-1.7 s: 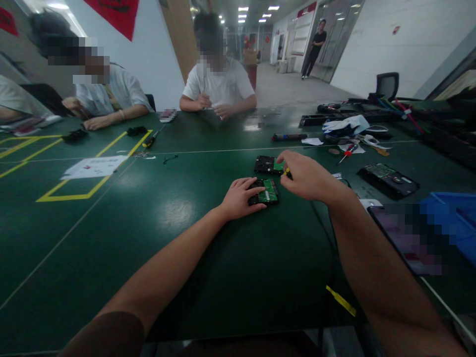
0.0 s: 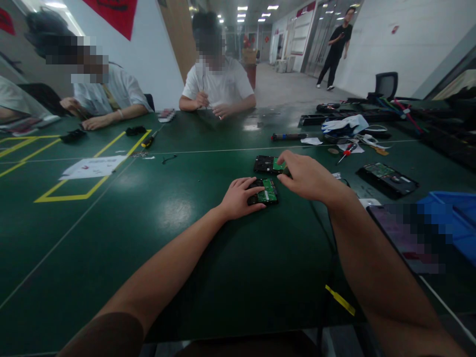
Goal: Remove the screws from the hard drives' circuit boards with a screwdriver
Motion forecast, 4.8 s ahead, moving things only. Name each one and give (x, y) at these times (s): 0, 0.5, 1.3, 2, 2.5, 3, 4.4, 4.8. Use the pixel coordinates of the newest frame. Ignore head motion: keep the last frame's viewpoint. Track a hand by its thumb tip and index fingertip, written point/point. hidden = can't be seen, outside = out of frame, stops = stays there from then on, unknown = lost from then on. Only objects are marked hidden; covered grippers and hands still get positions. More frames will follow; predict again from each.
right hand: (283, 175)/(280, 166) (271, 175)/(274, 174) (278, 160)/(272, 170) (279, 157)/(273, 164) (280, 160)/(273, 161) (279, 159)/(273, 161) (279, 159)/(276, 166) (280, 160)/(272, 165)

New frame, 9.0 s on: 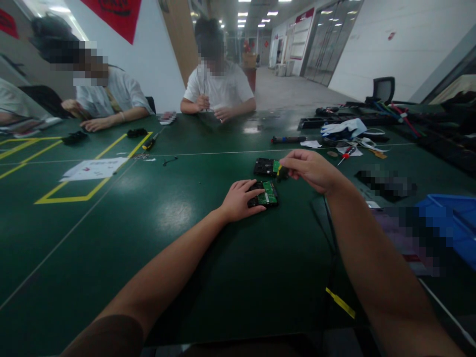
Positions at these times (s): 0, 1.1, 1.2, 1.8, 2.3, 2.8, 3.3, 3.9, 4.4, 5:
right hand: (280, 162)/(284, 164) (275, 164)/(271, 163) (277, 164)/(277, 164) (276, 162)/(271, 169) (277, 160)/(273, 165) (280, 162)/(284, 167) (274, 162)/(270, 169) (280, 163)/(280, 169) (277, 165)/(272, 172) (280, 163)/(274, 167)

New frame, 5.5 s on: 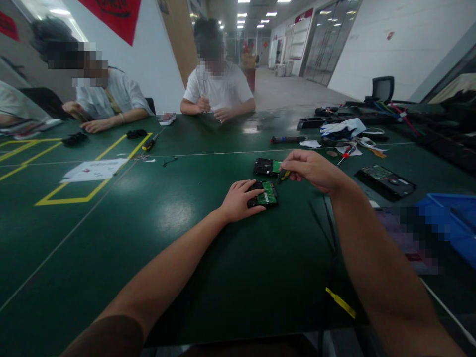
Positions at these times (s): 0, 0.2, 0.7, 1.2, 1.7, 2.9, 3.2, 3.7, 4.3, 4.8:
right hand: (280, 166)/(285, 168) (279, 162)/(276, 167) (278, 160)/(272, 160) (279, 165)/(283, 166) (277, 162)/(273, 166) (278, 161)/(274, 164) (281, 161)/(280, 163) (279, 158)/(277, 165) (279, 161)/(279, 163) (277, 160)/(275, 167)

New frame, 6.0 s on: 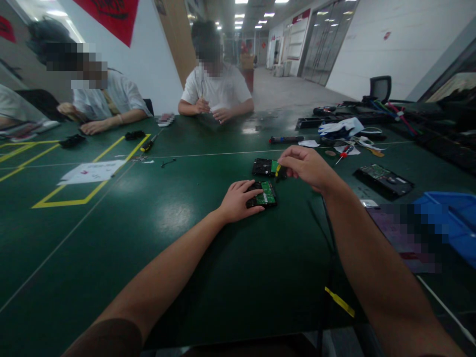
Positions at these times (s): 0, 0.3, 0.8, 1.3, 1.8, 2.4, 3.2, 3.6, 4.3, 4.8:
right hand: (278, 161)/(283, 163) (280, 158)/(278, 164) (275, 161)/(272, 167) (279, 162)/(284, 166) (275, 161)/(271, 167) (279, 163)/(283, 166) (275, 160)/(271, 171) (272, 162)/(269, 175) (273, 166)/(271, 175) (277, 159)/(282, 164)

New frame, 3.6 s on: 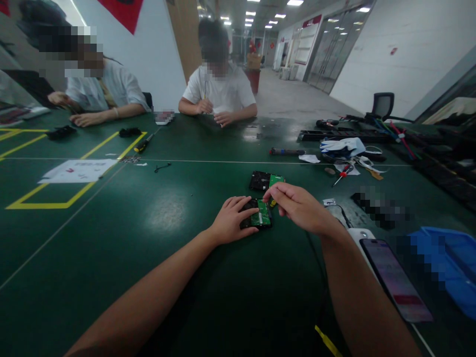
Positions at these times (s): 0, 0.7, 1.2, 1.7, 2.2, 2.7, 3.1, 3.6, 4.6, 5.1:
black and yellow screwdriver: (273, 203) (273, 207) (280, 198) (276, 201) (279, 204) (273, 211) (271, 215) (267, 210) (270, 207) (273, 213)
left hand: (256, 230)/(259, 209) (255, 229)/(259, 209) (256, 228)/(259, 209) (256, 231)/(259, 211) (255, 232)/(258, 211) (256, 237)/(256, 215) (252, 245)/(254, 222) unknown
right hand: (271, 190)/(267, 202) (272, 194)/(268, 203) (276, 186)/(281, 189) (278, 187)/(280, 190) (280, 189)/(281, 188) (276, 200)/(275, 199) (275, 206)/(274, 203) (273, 205)/(267, 202) (277, 206)/(272, 201) (274, 204)/(275, 200)

